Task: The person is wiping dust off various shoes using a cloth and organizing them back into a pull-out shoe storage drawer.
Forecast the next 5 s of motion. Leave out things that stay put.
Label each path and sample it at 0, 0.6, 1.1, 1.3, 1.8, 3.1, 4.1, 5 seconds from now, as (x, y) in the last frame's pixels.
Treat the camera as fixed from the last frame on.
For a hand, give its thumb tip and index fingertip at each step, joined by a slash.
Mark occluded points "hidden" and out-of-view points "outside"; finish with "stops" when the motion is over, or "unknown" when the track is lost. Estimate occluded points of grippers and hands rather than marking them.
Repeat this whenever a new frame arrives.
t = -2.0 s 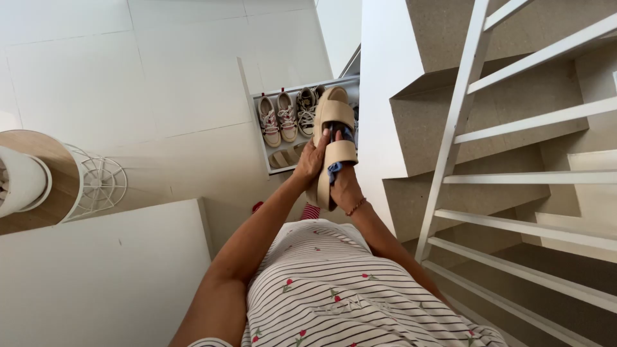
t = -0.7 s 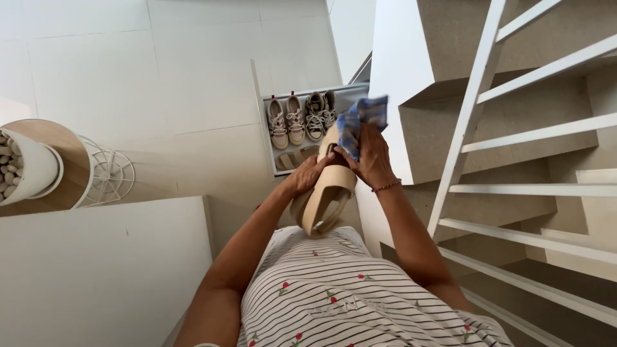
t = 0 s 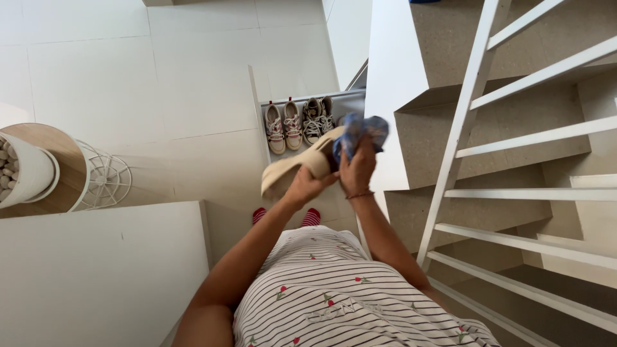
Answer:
beige platform sandal: (308, 166) (307, 164) (303, 170) (303, 166) (299, 157) (310, 136) (253, 176) (258, 169)
blue cloth: (360, 134) (392, 134) (362, 149) (393, 125) (347, 177) (366, 133) (292, 143) (314, 142)
left hand: (340, 178)/(327, 170) (315, 164)/(318, 163) (322, 172)/(325, 166) (327, 177)/(330, 167) (306, 164)/(313, 152) (287, 133)/(294, 120) (282, 161)/(283, 146) (287, 192)/(280, 193)
right hand: (340, 143)/(354, 138) (381, 137)/(394, 127) (368, 152)/(369, 147) (389, 130)/(385, 126) (353, 178)/(347, 184) (363, 147)/(351, 149) (284, 160)/(281, 142) (315, 157)/(325, 149)

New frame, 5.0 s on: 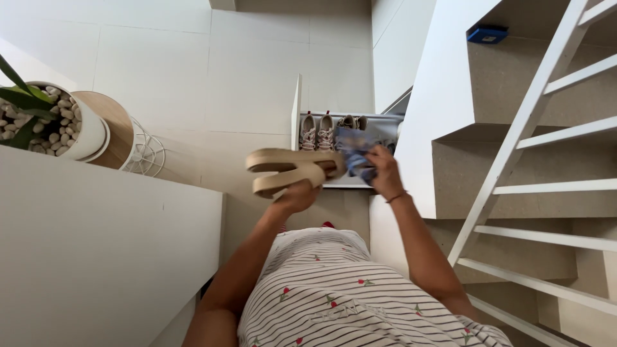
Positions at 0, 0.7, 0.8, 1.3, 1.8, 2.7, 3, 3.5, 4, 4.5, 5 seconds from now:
beige platform sandal: (294, 169) (293, 162) (279, 168) (293, 130) (302, 112) (294, 145) (287, 143) (288, 153) (317, 160) (327, 146) (320, 138)
blue cloth: (356, 154) (363, 137) (327, 141) (345, 161) (312, 198) (363, 170) (342, 155) (337, 168) (345, 181) (366, 196) (399, 182)
left hand: (317, 196)/(309, 196) (306, 163)/(306, 151) (300, 145)/(311, 137) (284, 137)/(274, 113) (281, 116)/(280, 91) (310, 140)/(312, 154) (313, 145)/(320, 159) (303, 137)/(322, 137) (294, 148)/(285, 136) (301, 146)/(322, 143) (303, 127)/(311, 130)
right hand: (354, 168)/(364, 162) (364, 153)/(370, 140) (333, 165)/(332, 153) (350, 165)/(351, 159) (317, 180)/(317, 184) (359, 155)/(363, 144) (332, 166)/(339, 153) (324, 177)/(339, 162) (343, 164)/(347, 160) (385, 173)/(390, 171) (414, 182)/(411, 177)

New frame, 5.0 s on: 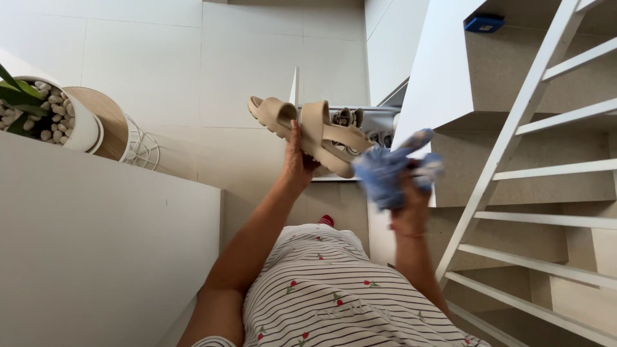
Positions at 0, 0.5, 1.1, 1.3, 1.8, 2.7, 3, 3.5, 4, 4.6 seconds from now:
beige platform sandal: (310, 133) (314, 130) (309, 135) (304, 131) (323, 148) (321, 142) (327, 145) (336, 183) (337, 153) (322, 164)
blue cloth: (390, 172) (346, 193) (379, 193) (415, 169) (335, 178) (324, 189) (344, 191) (372, 125) (396, 128) (377, 135)
left hand: (293, 122)/(301, 125) (298, 127)/(307, 131) (291, 126)/(306, 131) (284, 128)/(305, 132) (312, 145)/(319, 152) (314, 130)/(318, 151) (318, 129)/(319, 152) (342, 166)/(340, 168) (340, 164)/(331, 145) (329, 163)/(322, 151)
right hand: (404, 171)/(401, 165) (343, 193)/(344, 166) (383, 193)/(373, 195) (434, 157)/(433, 170) (343, 197)/(337, 177) (330, 196)/(324, 172) (358, 202)/(353, 198) (362, 144)/(381, 112) (362, 142)/(373, 136) (365, 138)/(376, 129)

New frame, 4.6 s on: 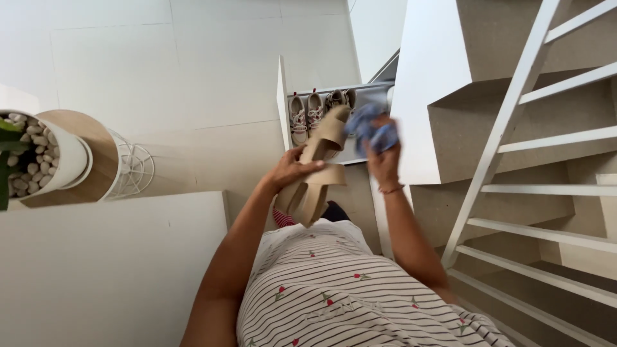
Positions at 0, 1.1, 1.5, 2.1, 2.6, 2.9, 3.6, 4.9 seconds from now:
beige platform sandal: (318, 166) (304, 135) (305, 118) (312, 55) (328, 40) (340, 44) (383, 79) (400, 100)
blue cloth: (371, 130) (360, 174) (342, 163) (336, 87) (330, 76) (340, 79) (368, 99) (376, 103)
left hand: (325, 166)/(316, 150) (302, 115)/(313, 137) (308, 93)/(311, 119) (314, 42)/(311, 54) (326, 32)/(323, 47) (333, 34)/(332, 50) (376, 77)/(366, 73) (394, 105)/(391, 100)
right hand: (359, 134)/(369, 124) (364, 165)/(360, 160) (350, 149)/(351, 127) (330, 78)/(338, 64) (330, 59)/(340, 65) (343, 62)/(349, 68) (372, 86)/(381, 87) (381, 103)/(388, 110)

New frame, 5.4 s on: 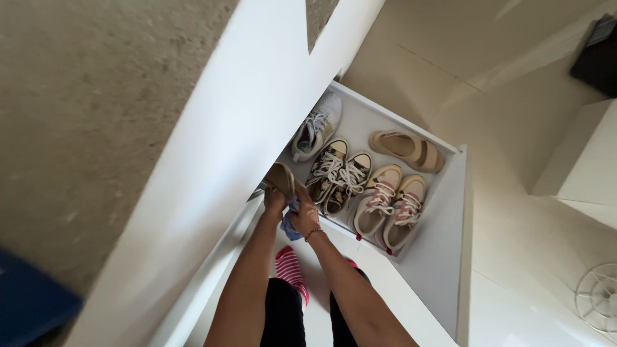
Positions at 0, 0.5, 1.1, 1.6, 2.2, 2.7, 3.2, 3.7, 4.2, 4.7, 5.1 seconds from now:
beige platform sandal: (280, 180) (286, 172) (293, 158) (301, 175) (309, 175) (309, 175) hidden hidden hidden hidden hidden
blue cloth: (291, 224) (292, 221) (302, 214) (342, 242) (426, 317) (383, 282) (285, 243) (219, 233) (215, 229) (164, 249) (181, 262)
white drawer of sneakers: (366, 178) (366, 178) (366, 178) (366, 178) (366, 178) (341, 152) (257, 116) (216, 163) hidden hidden hidden
white drawer of dress shoes: hidden hidden hidden hidden hidden hidden hidden hidden (154, 267) (113, 231) (118, 218)
left hand: (279, 188)/(274, 187) (284, 178)/(275, 175) (293, 170)/(293, 174) (311, 187)/(295, 193) (320, 212)/(312, 201) (318, 257)/(316, 253) (264, 239)/(267, 238) (197, 223)/(199, 225) (166, 266)/(148, 270) (129, 265)/(95, 240) (149, 255)/(106, 221)
right hand: (290, 210)/(295, 185) (294, 216)/(297, 190) (302, 199)/(313, 169) (349, 232)/(353, 213) (431, 289)/(445, 289) (387, 263)/(392, 258) (275, 221)/(279, 208) (220, 212)/(217, 181) (210, 212)/(215, 186) (154, 238)/(118, 211) (173, 248)/(132, 217)

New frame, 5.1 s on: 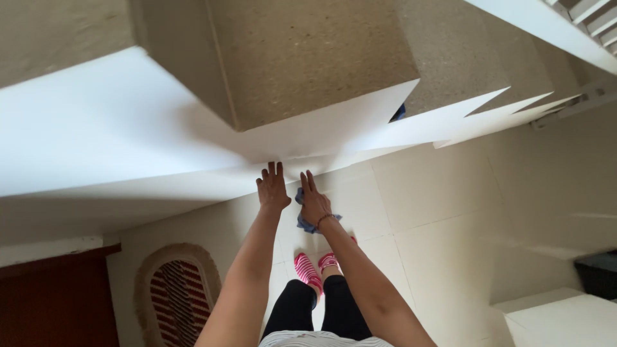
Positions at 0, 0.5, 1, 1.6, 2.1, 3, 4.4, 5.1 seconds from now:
blue cloth: (307, 218) (323, 251) (281, 314) (265, 328) (260, 324) (253, 345) outside (529, 263)
white drawer of dress shoes: (289, 169) (306, 186) (267, 228) (236, 232) (229, 230) (221, 229) (265, 236) (310, 212)
left hand: (283, 201)/(278, 165) (308, 241)/(305, 212) (250, 317)/(251, 287) (215, 340)/(217, 312) (210, 305)/(209, 297) (204, 317)/(205, 319) outside/(293, 345) (411, 307)/(404, 296)
right hand: (309, 207)/(302, 174) (328, 239)/(325, 205) (280, 300)/(273, 267) (257, 313)/(248, 283) (246, 301)/(249, 280) (239, 317)/(247, 303) (387, 337)/(382, 316) (506, 239)/(493, 228)

